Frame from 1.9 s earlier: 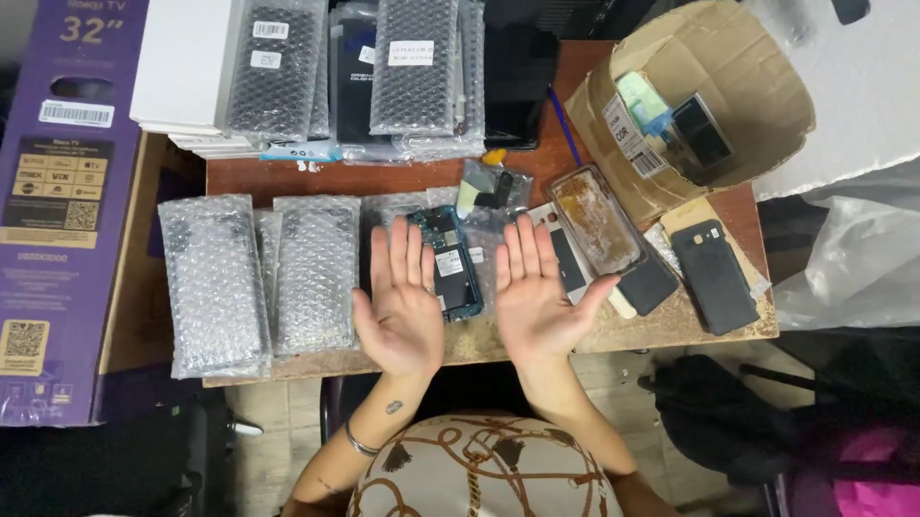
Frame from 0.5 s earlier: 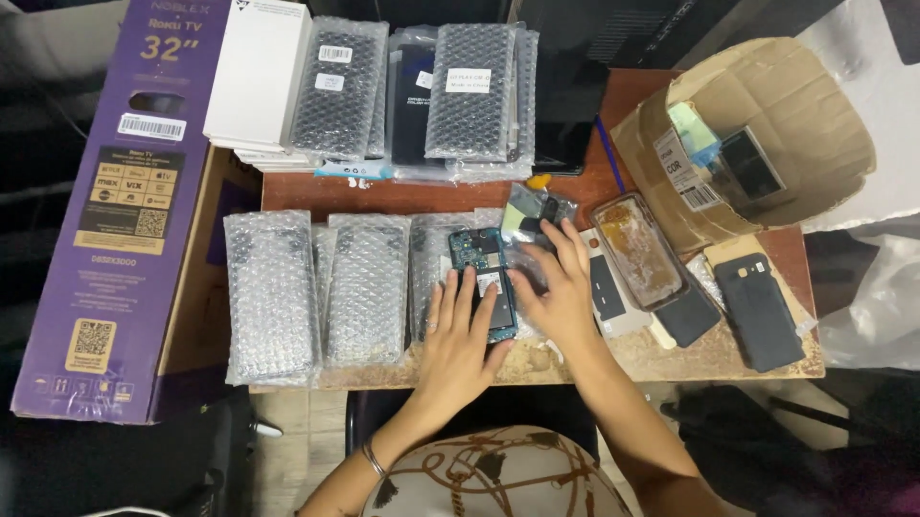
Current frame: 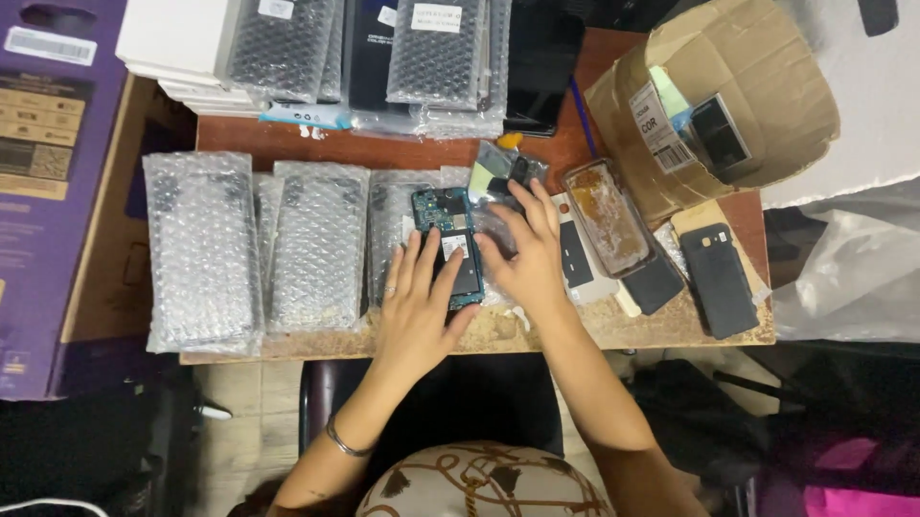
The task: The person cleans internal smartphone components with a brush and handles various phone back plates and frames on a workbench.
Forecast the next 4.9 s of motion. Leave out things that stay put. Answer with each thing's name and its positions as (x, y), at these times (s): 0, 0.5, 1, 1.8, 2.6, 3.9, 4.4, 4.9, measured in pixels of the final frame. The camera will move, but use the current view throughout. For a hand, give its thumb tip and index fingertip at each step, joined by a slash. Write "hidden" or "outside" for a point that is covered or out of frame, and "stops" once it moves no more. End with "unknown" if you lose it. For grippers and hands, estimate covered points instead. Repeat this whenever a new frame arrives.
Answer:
opened smartphone chassis with blue circuit board: (447, 248) (447, 248) (447, 248) (441, 243) (456, 294) (476, 328) (475, 326) (474, 315)
left hand: (479, 307)/(461, 252) (484, 299)/(468, 248) (474, 296)/(465, 251) (471, 294)/(463, 257) (442, 265)/(448, 256) (463, 292)/(466, 311) (467, 283)/(455, 313) (474, 274)/(460, 296)
right hand: (476, 233)/(491, 209) (481, 232)/(496, 205) (480, 232)/(487, 206) (473, 258)/(480, 218) (488, 311)/(481, 298) (503, 275)/(498, 286) (486, 273)/(484, 272) (492, 260)/(484, 258)

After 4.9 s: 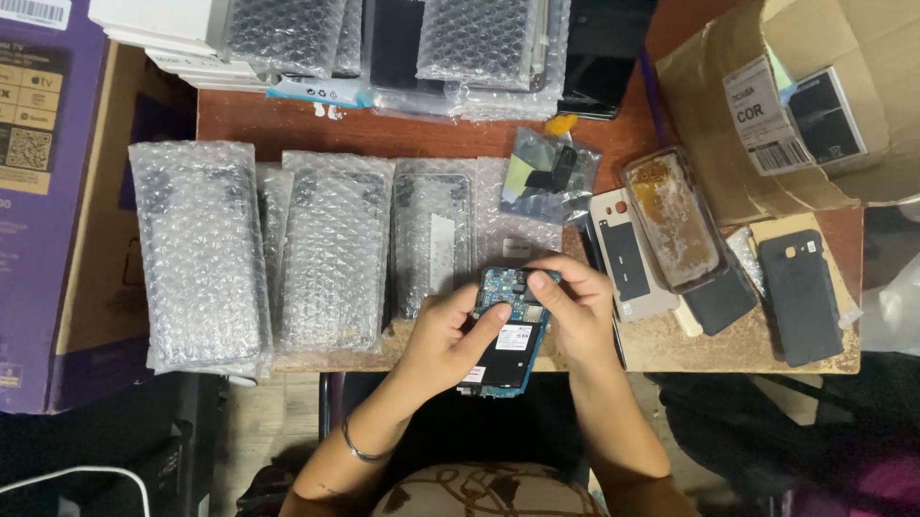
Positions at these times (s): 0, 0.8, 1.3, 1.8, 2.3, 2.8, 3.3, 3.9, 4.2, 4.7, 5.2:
opened smartphone chassis with blue circuit board: (506, 332) (506, 335) (510, 334) (510, 333) (512, 334) (498, 325) (493, 322) (470, 297) (469, 299) (504, 273) (513, 286)
left hand: (513, 303)/(495, 327) (501, 303)/(487, 341) (509, 303)/(490, 341) (511, 304)/(490, 342) (512, 303)/(495, 340) (492, 288)/(491, 324) (497, 289)/(501, 296) (457, 274)/(462, 264) (458, 281)/(459, 274) (498, 353)/(484, 312) (509, 365)/(494, 331)
right hand: (532, 278)/(523, 273) (529, 285)/(525, 277) (530, 284)/(527, 277) (531, 285)/(528, 277) (531, 285)/(528, 277) (538, 280)/(530, 258) (518, 292)/(522, 282) (499, 386)/(502, 315) (490, 368)/(498, 320) (510, 357)/(521, 311) (539, 360)/(536, 322)

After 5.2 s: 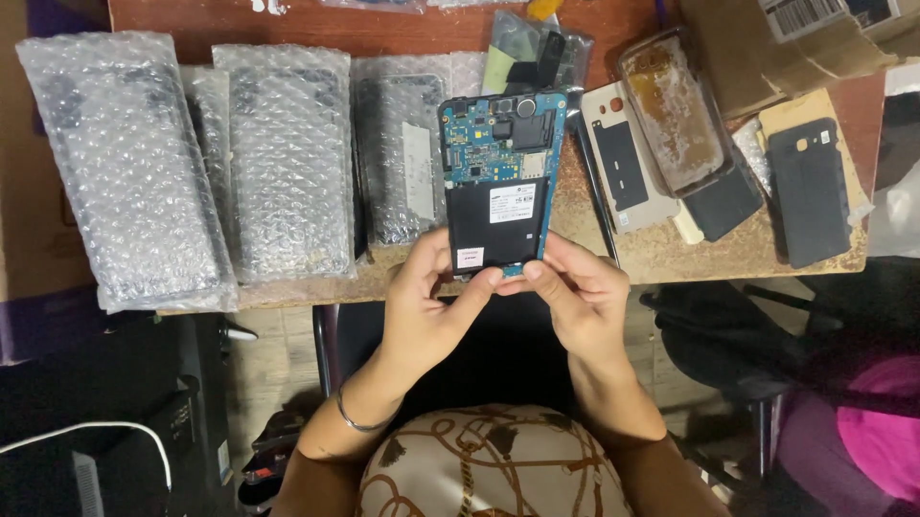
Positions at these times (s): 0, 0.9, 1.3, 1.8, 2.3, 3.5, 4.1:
opened smartphone chassis with blue circuit board: (497, 187) (516, 188) (522, 199) (562, 292) (510, 194) (462, 172) (484, 175)
long black brush with yellow bristles: (582, 139) (582, 139) (582, 139) (582, 139) (582, 139) (765, 200) (572, 335)
left hand: (497, 272)/(478, 235) (513, 287)/(485, 227) (497, 276)/(476, 227) (497, 287)/(493, 271) (494, 277)/(471, 232) (466, 260)/(437, 202) (476, 264)/(443, 203)
right hand: (530, 266)/(524, 226) (534, 263)/(536, 227) (529, 276)/(531, 236) (534, 284)/(542, 253) (522, 265)/(520, 233) (749, 340)/(773, 291) (562, 345)/(544, 318)

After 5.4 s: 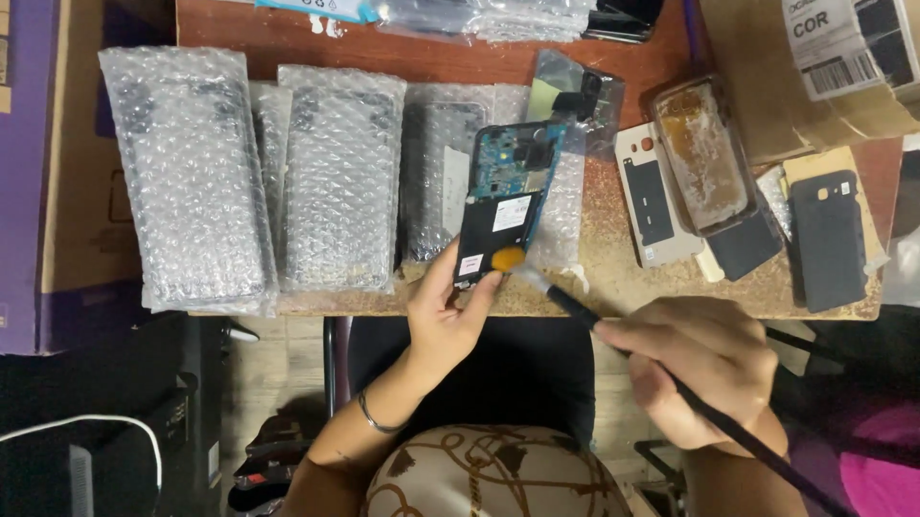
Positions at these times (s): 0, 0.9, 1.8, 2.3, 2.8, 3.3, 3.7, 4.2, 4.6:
opened smartphone chassis with blue circuit board: (506, 204) (507, 199) (513, 207) (492, 195) (494, 194) (499, 198) (495, 193) (517, 242) (526, 244)
long black brush with yellow bristles: (632, 352) (638, 326) (672, 354) (644, 382) (636, 356) (639, 338) (763, 281) (612, 283) (601, 302)
left hand: (498, 277)/(473, 230) (502, 279)/(471, 230) (503, 278)/(478, 229) (491, 279)/(464, 232) (495, 279)/(468, 233) (495, 281)/(469, 233) (491, 282)/(462, 226) (530, 298)/(499, 218) (539, 300)/(516, 209)
right hand: (642, 353)/(604, 333) (629, 330)/(599, 300) (644, 343)/(607, 320) (621, 347)/(586, 340) (621, 344)/(593, 322) (628, 337)/(597, 308) (784, 341)/(764, 287) (545, 278)/(595, 291) (519, 316)/(567, 322)

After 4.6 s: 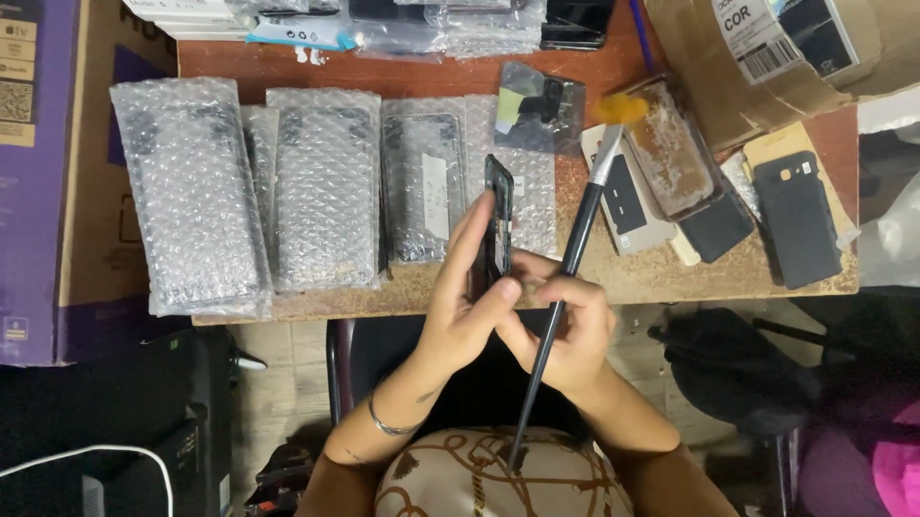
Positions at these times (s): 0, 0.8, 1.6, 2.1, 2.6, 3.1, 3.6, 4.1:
opened smartphone chassis with blue circuit board: (496, 230) (464, 244) (479, 255) (476, 251) (480, 259) (490, 265) (461, 261) (461, 258)
long black brush with yellow bristles: (565, 273) (597, 402) (626, 377) (675, 286) (636, 392) (612, 400) (686, 267) (592, 157)
left hand: (512, 280)/(486, 199) (429, 241)/(503, 206) (432, 248)/(514, 215) (432, 245)/(512, 216) (436, 251)/(518, 216) (450, 256)/(531, 230) (444, 271)/(473, 212) (452, 273)/(452, 212)
right hand: (496, 296)/(539, 298) (575, 374)/(558, 375) (614, 365)/(600, 372) (695, 295)/(660, 292) (620, 389)/(603, 381) (612, 383)/(584, 373) (665, 266)/(660, 231) (642, 332)/(642, 309)

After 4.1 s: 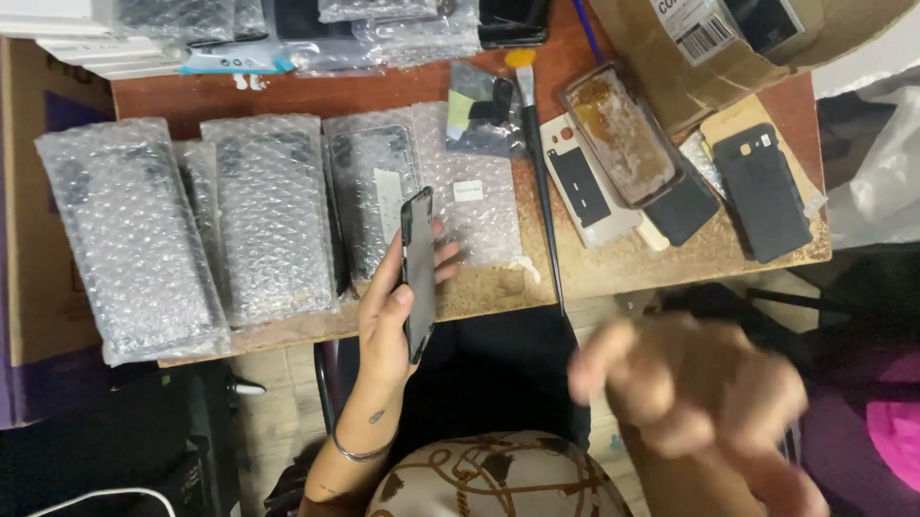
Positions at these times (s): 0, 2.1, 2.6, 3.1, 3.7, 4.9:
opened smartphone chassis with blue circuit board: (417, 273) (438, 257) (439, 234) (441, 209) (451, 280) (441, 304)
black phone back cover: (762, 192) (762, 192) (750, 198) (768, 191) (573, 190) (566, 203)
gold phone back plate: (736, 118) (736, 118) (736, 118) (736, 118) (736, 118) (771, 147)
small translucent bubble-wrap sleeve: (699, 157) (699, 157) (699, 157) (699, 157) (699, 157) (732, 168)
left hand: (407, 290)/(405, 226) (408, 236)/(400, 243) unknown
right hand: (602, 331)/(596, 310) (744, 203)/(736, 228) (731, 175)/(785, 128) (755, 201)/(822, 143) (571, 245)/(613, 184) (735, 214)/(772, 182)

